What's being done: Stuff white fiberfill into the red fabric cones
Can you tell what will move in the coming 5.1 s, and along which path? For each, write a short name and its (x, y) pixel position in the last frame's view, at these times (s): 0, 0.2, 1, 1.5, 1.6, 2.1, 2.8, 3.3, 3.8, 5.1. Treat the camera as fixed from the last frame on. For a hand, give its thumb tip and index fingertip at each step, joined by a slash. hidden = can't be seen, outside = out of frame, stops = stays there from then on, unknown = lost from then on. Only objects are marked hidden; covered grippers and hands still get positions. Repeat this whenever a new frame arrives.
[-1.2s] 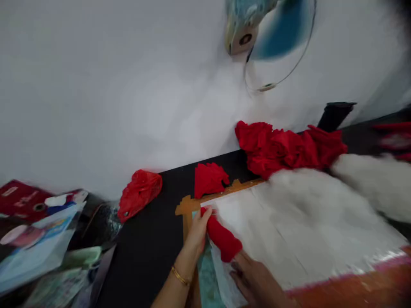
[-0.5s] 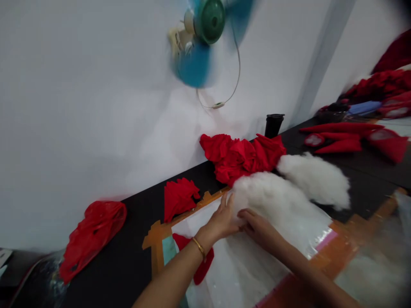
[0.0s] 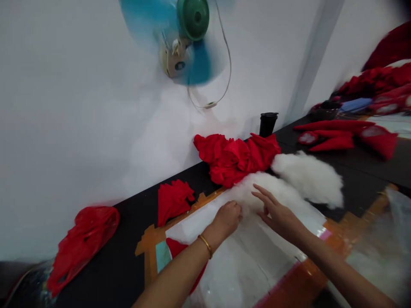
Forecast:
handful of white fiberfill: (244, 205) (235, 217) (212, 222) (216, 231) (218, 232) (217, 230) (219, 232) (219, 233) (222, 232) (225, 269)
left hand: (240, 216)/(243, 217) (232, 230)/(234, 218) (210, 225)/(213, 226) (217, 231)/(217, 226) (215, 232)/(215, 231) (218, 230)/(219, 224) (217, 227)/(219, 225) (217, 230)/(216, 221) (220, 244)/(213, 222) (222, 282)/(235, 285)
right hand: (261, 210)/(251, 195) (249, 219)/(242, 219) (223, 228)/(220, 216) (223, 223)/(221, 219) (226, 221)/(227, 224) (220, 232)/(218, 224) (223, 238)/(219, 219) (227, 235)/(225, 212) (227, 237)/(223, 216) unknown

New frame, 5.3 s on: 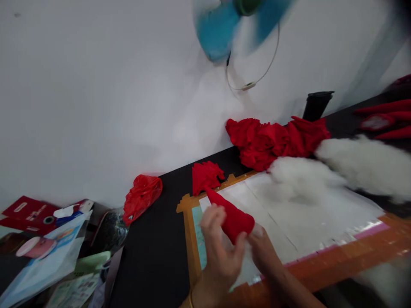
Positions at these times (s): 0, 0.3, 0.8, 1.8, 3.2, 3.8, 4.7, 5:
red fabric cone: (234, 219) (222, 220) (219, 218) (225, 218) (229, 228) (217, 217) (220, 219) (221, 223)
handful of white fiberfill: (256, 230) (239, 217) (233, 222) hidden hidden hidden hidden hidden
left hand: (238, 226)/(224, 204) (219, 207)/(215, 204) unknown
right hand: (235, 228)/(225, 219) (224, 226)/(224, 214) (236, 232)/(230, 220) (233, 229)/(225, 222) (230, 233)/(221, 218) (225, 231)/(217, 226) (229, 237)/(223, 235) (227, 240)/(222, 238)

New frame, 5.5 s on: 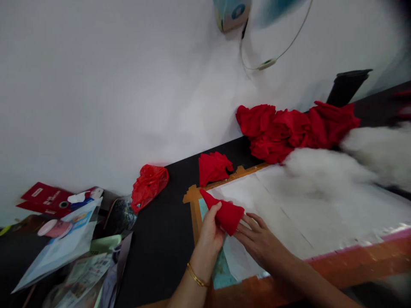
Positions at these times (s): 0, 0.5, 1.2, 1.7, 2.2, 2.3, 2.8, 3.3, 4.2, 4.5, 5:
red fabric cone: (225, 214) (241, 226) (242, 228) (242, 230) (243, 233) (244, 233) (246, 226) (236, 220) (249, 239) (248, 234) (244, 232)
left hand: (220, 202)/(223, 202) (237, 214)/(232, 202) (240, 217)/(241, 214) (234, 214)/(232, 216) (238, 220)/(238, 219) (235, 218)/(236, 215) (230, 218)/(231, 220) (243, 222)/(236, 215) (242, 231)/(247, 238) (237, 225)/(241, 232) (232, 227)/(234, 239)
right hand: (245, 239)/(231, 236) (245, 222)/(239, 218) (251, 220)/(244, 220) (249, 224)/(239, 219) (244, 226)/(233, 217) (243, 229)/(232, 216) (251, 223)/(240, 213) (246, 229)/(242, 225) (246, 220)/(240, 220) (249, 226)/(240, 224) (252, 220)/(243, 215)

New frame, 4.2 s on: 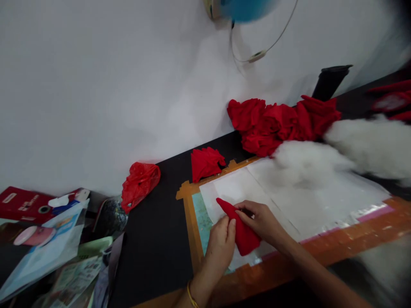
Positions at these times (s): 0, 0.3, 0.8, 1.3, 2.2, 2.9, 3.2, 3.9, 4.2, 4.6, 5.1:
red fabric cone: (241, 229) (240, 225) (237, 223) (224, 213) (228, 207) (232, 211) (233, 210) (235, 206) (235, 206) (233, 208) (234, 210)
left hand: (234, 222)/(240, 229) (230, 217)/(234, 223) (225, 219)/(227, 230) (219, 203)/(221, 203) (231, 220)/(224, 207) (226, 225)/(228, 212) (219, 222)/(229, 215) (228, 209)/(234, 208) (231, 211)/(238, 202) (225, 219)/(225, 201) (221, 214)/(219, 201)
right hand: (238, 212)/(232, 212) (240, 217)/(232, 216) (243, 211)/(235, 207) (244, 215)/(243, 195) (244, 219)/(241, 218) (252, 220)/(244, 216) (254, 217)/(248, 215) (246, 211)/(239, 207) (246, 211)/(236, 200) (247, 214)/(243, 198) (256, 218)/(245, 214)

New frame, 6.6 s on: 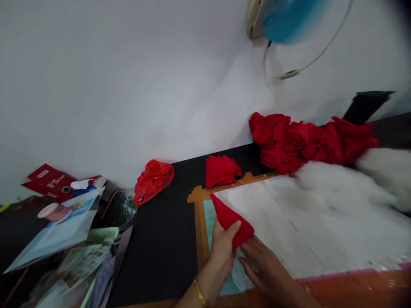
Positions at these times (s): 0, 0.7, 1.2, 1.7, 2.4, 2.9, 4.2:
red fabric cone: (232, 224) (316, 233) outside stops
red fabric cone: hidden hidden hidden (217, 170) (256, 223) (272, 254) (272, 254)
small tuft of white fiberfill: hidden hidden hidden hidden (307, 198) (291, 210) (286, 221)
right hand: (245, 255)/(234, 242) (355, 238)/(349, 250) outside/(390, 183) (270, 190)/(264, 190) (314, 211)/(305, 208) (288, 209)/(285, 205) (297, 223)/(287, 221)

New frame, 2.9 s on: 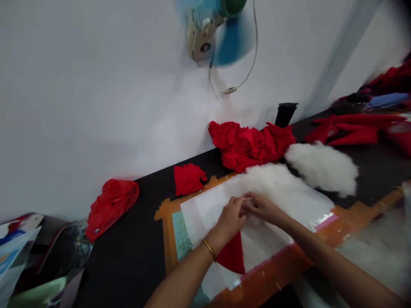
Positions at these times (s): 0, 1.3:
small tuft of white fiberfill: (247, 206) (241, 218)
left hand: (244, 215)/(249, 201) (238, 225)/(238, 216)
right hand: (245, 205)/(243, 202) (248, 218)/(242, 218)

